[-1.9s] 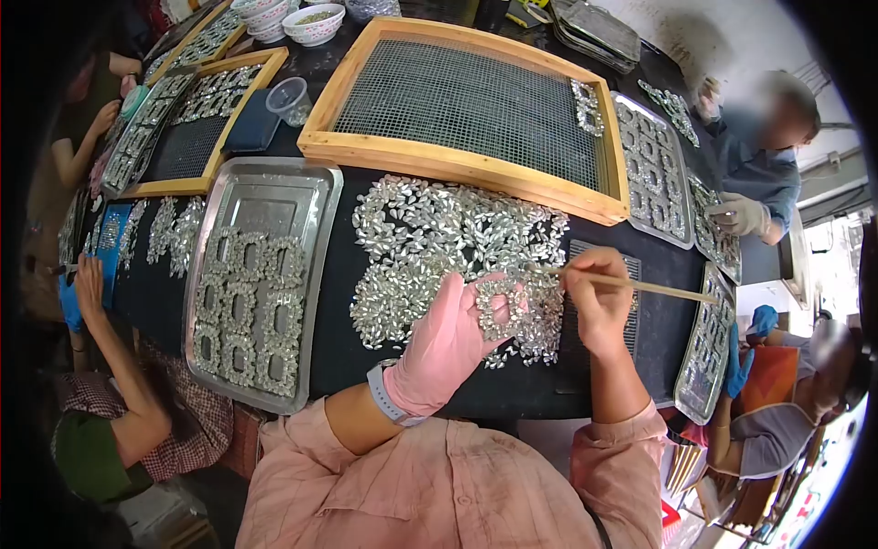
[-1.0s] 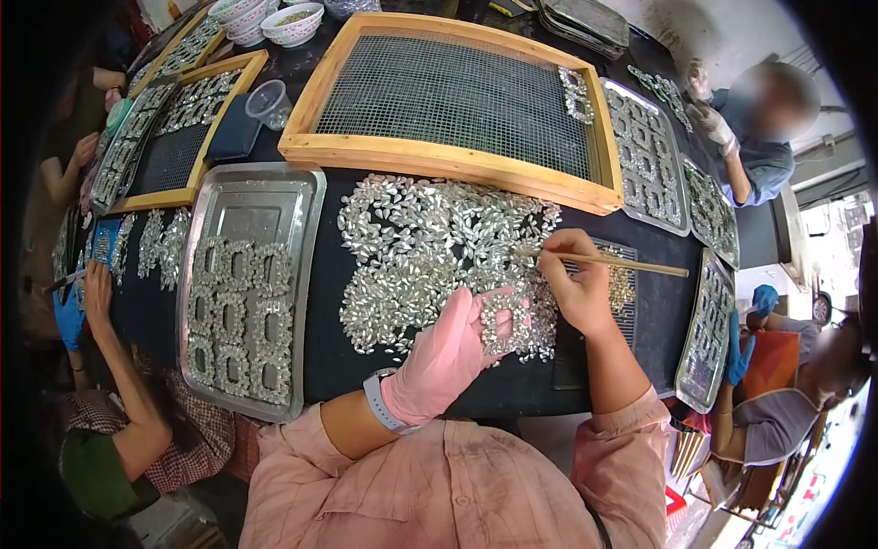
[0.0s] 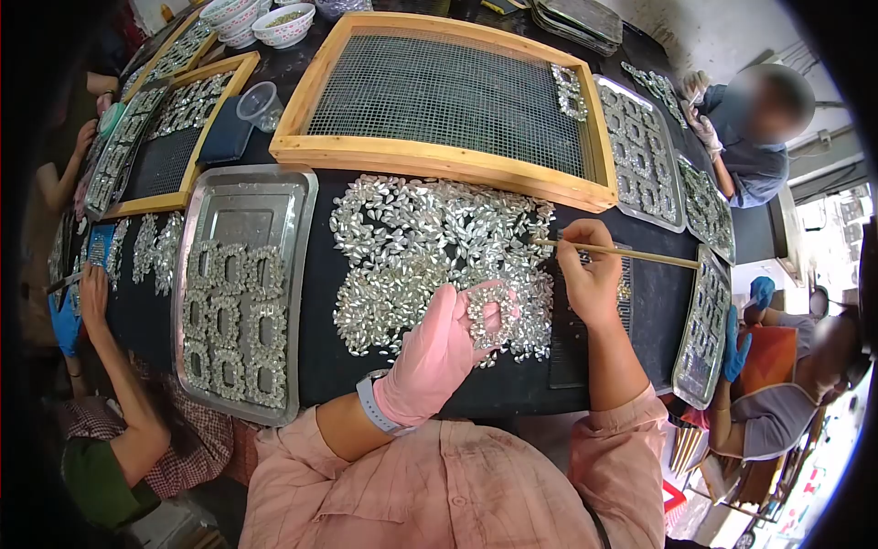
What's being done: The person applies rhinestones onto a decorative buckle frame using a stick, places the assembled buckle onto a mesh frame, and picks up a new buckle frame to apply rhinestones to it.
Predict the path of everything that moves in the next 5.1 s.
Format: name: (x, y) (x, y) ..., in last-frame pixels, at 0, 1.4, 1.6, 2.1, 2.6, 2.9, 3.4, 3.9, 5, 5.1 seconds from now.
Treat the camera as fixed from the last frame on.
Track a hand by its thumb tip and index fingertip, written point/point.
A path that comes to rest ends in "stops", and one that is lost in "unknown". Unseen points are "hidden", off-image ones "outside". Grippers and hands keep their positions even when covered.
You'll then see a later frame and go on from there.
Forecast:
rhinestone buckle frame: (492, 317) (485, 302) (486, 302) (486, 306) (485, 307) (484, 305) (485, 305) (489, 307) (400, 299) (401, 299)
wooden picker stick: (617, 253) (586, 340) (587, 346) (586, 347) (608, 327) (608, 329) (613, 306) (599, 305) (512, 190) (509, 191)
left hand: (446, 281)/(504, 283) (429, 277)/(487, 270) (431, 281)/(487, 270) (446, 276)/(493, 266) (443, 274)/(488, 271) (441, 274)/(486, 275) (425, 271)/(487, 273) (433, 274)/(497, 276) (347, 278)/(407, 263) (347, 278)/(407, 262)
right hand: (563, 242)/(565, 236) (518, 316)/(518, 315) (516, 319)/(515, 319) (512, 324)/(515, 322) (532, 319)/(536, 314) (538, 318)/(542, 316) (543, 293)/(551, 287) (538, 290)/(545, 281) (448, 201)/(449, 191) (447, 202)/(448, 191)

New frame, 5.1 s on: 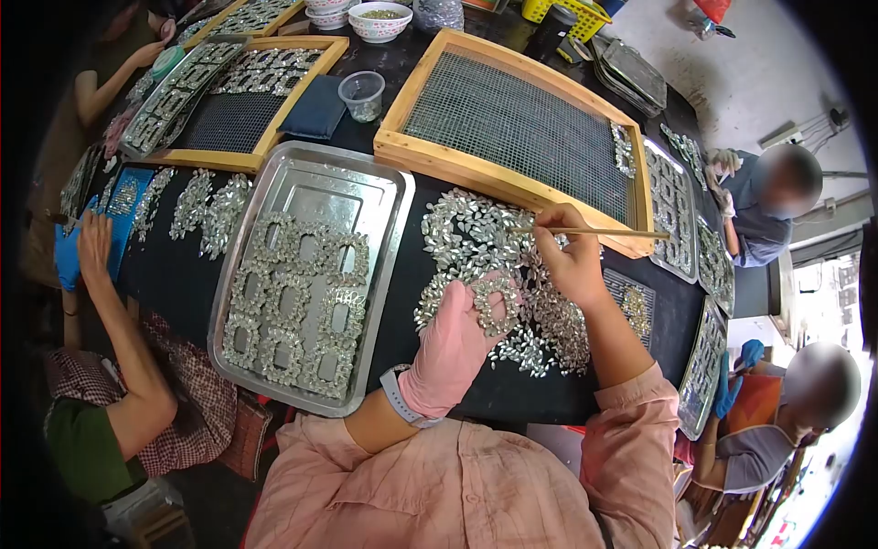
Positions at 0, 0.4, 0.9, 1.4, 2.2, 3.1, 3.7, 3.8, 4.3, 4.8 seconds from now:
wooden picker stick: (591, 232) (610, 284) (594, 306) (594, 266) (591, 248) (607, 256) (612, 294) (611, 294) (598, 258) (597, 255)
right hand: (539, 230)/(540, 221) (543, 286)/(544, 277) (526, 300)/(529, 294) (531, 286)/(534, 270) (534, 254)/(537, 244) (550, 255)/(553, 244) (551, 291)/(554, 284) (550, 291)/(552, 284) (547, 258)/(549, 249) (546, 254)/(548, 246)

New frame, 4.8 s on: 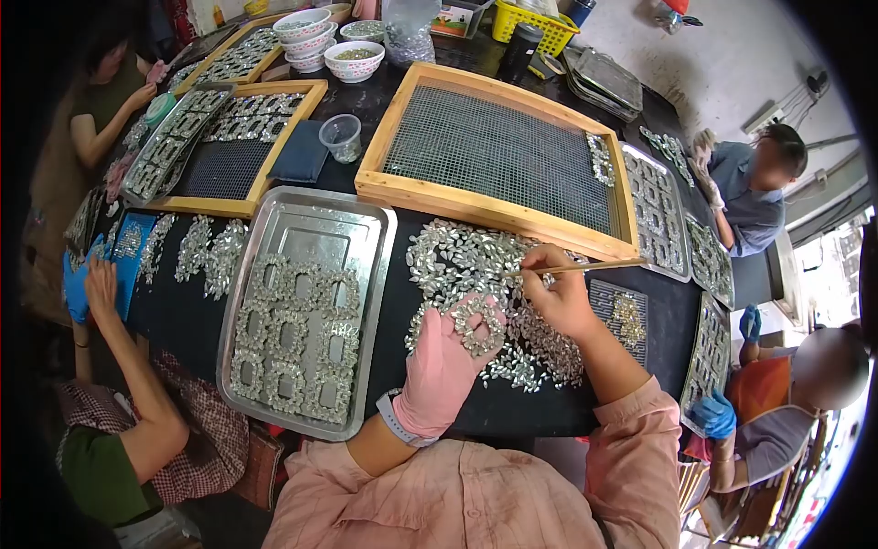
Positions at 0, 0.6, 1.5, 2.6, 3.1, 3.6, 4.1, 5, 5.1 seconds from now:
rhinestone buckle frame: (479, 328) (477, 325) (474, 324) (466, 318) (464, 319) (466, 320) (464, 322) (457, 318) (456, 319)
wooden picker stick: (576, 268) (598, 344) (590, 270) (590, 306) (554, 374) (559, 365) (545, 251) (546, 289) (541, 303)
left hand: (428, 306)/(480, 296) (425, 306)/(472, 295) (422, 307)/(472, 294) (417, 308)/(465, 294) (424, 309)/(460, 313) (435, 318)/(464, 304) (427, 308)/(458, 296) stops
right hand: (526, 273)/(527, 265) (538, 335)/(541, 334) (537, 277)/(540, 269) (524, 310)/(527, 300) (485, 353)/(481, 347) (488, 350)/(483, 344) (483, 263)/(487, 252) (474, 296)/(476, 289) (468, 304)/(467, 299)

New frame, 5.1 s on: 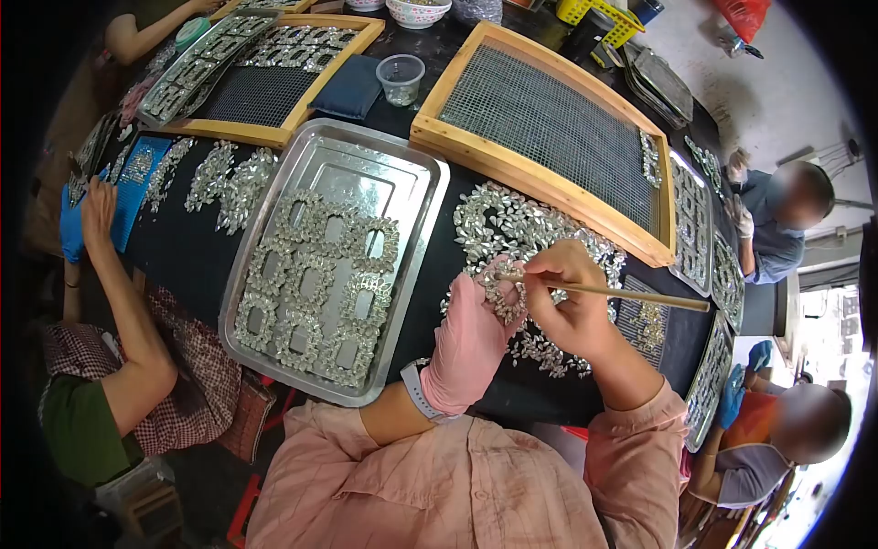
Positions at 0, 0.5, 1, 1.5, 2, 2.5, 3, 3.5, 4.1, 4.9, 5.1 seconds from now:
wooden picker stick: (605, 291) (606, 287) (603, 293) (567, 232) (579, 226) (621, 255) (613, 271) (614, 268) (574, 218) (615, 352) (601, 363)
left hand: (460, 278)/(503, 269) (466, 276)/(509, 260) (496, 289)/(506, 270) (460, 276)/(505, 264) (455, 271)/(505, 263) (460, 270)/(512, 261) (457, 272)/(509, 263) (458, 272)/(510, 265) (459, 273)/(511, 261) (462, 272)/(512, 265) (467, 280)/(511, 278)
right hand: (526, 278)/(532, 273) (527, 276)/(533, 266) (524, 277)/(524, 270) (503, 238)/(503, 225) (511, 234)/(512, 220) (553, 258)/(553, 240) (547, 271)/(546, 256) (550, 270)/(549, 254) (517, 229)/(516, 214) (549, 332)/(544, 327) (546, 334)/(536, 330)

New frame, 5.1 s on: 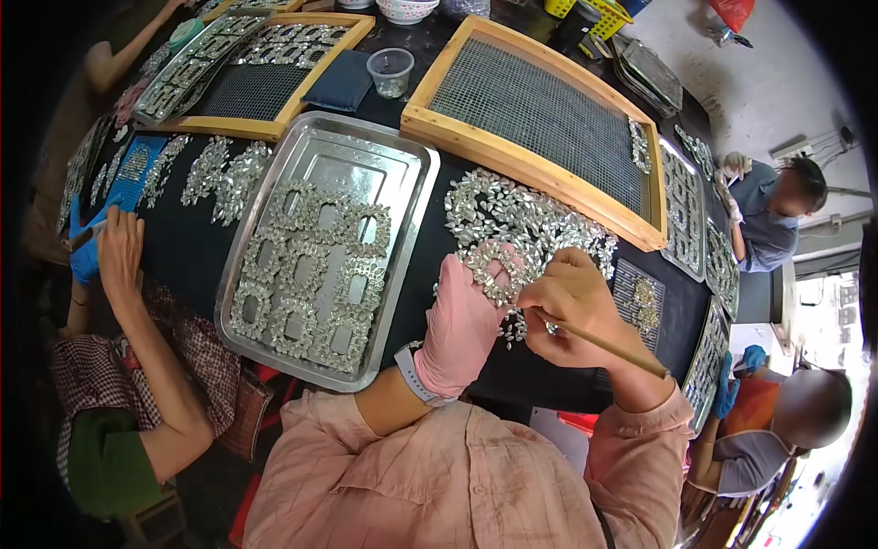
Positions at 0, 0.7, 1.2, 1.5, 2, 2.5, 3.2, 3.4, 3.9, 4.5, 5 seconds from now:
rhinestone buckle frame: (498, 272) (499, 275) (498, 274) (498, 273) (501, 274) (503, 276) (518, 284) (520, 286) (521, 286) stops
wooden picker stick: (594, 339) (638, 286) (567, 202) (632, 261) (617, 335) (614, 333) (634, 307) (644, 315) (639, 326) (624, 336) (678, 339)
left hand: (458, 261)/(502, 258) (452, 256)/(496, 245) (451, 256)/(497, 246) (448, 254)/(501, 245) (448, 254)/(502, 243) (449, 254)/(505, 243) (461, 252)/(525, 255) (463, 253)/(529, 258) (465, 253)/(529, 259) (469, 254)/(532, 259) (475, 255)/(537, 262)
right hand: (538, 312)/(527, 306) (534, 268)/(534, 255) (504, 217)/(503, 203) (556, 259)/(563, 247) (549, 300)/(550, 294) (554, 302)/(556, 296) (567, 292)/(574, 282) (577, 302)/(584, 293) (574, 310)/(581, 304) (557, 320)/(563, 315) (635, 314)/(649, 304)

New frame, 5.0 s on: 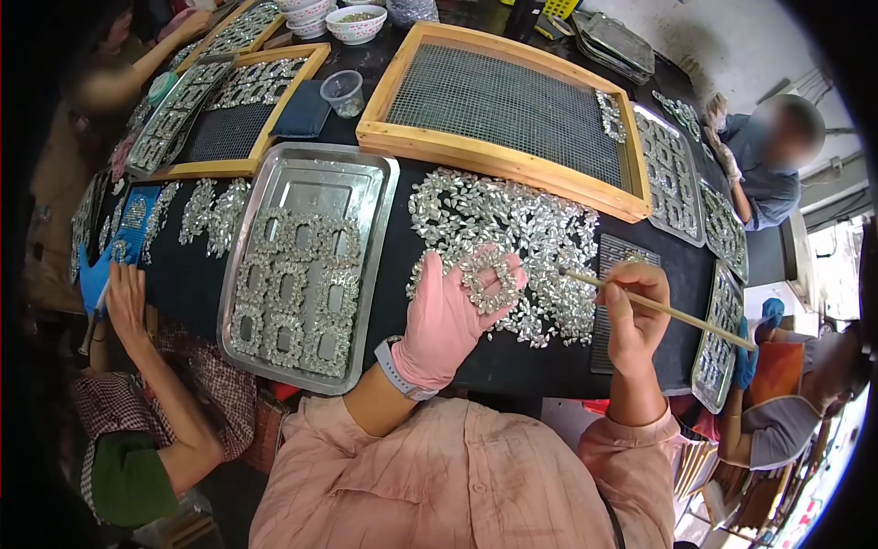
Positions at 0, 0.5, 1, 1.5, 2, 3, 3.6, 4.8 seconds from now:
rhinestone buckle frame: (488, 280) (518, 300) (530, 308) (526, 307) (535, 320) (534, 307) (543, 307) (541, 301)
wooden picker stick: (658, 307) (640, 321) (641, 322) (639, 323) (621, 318) (654, 330) (656, 333) (660, 341)
left hand: (432, 251)/(500, 249) (470, 252)/(536, 272) (485, 258)/(552, 282) (484, 259)/(549, 281) (492, 268)/(548, 290) (491, 256)/(552, 283) (502, 257)/(563, 285) (505, 249)/(564, 276)
right hand: (606, 287)/(620, 273) (592, 306)/(601, 297) (587, 306)/(595, 297) (585, 306)/(594, 297) (563, 308)/(569, 298) (608, 316)/(617, 307) (605, 319)/(614, 310) (618, 329)/(629, 320)

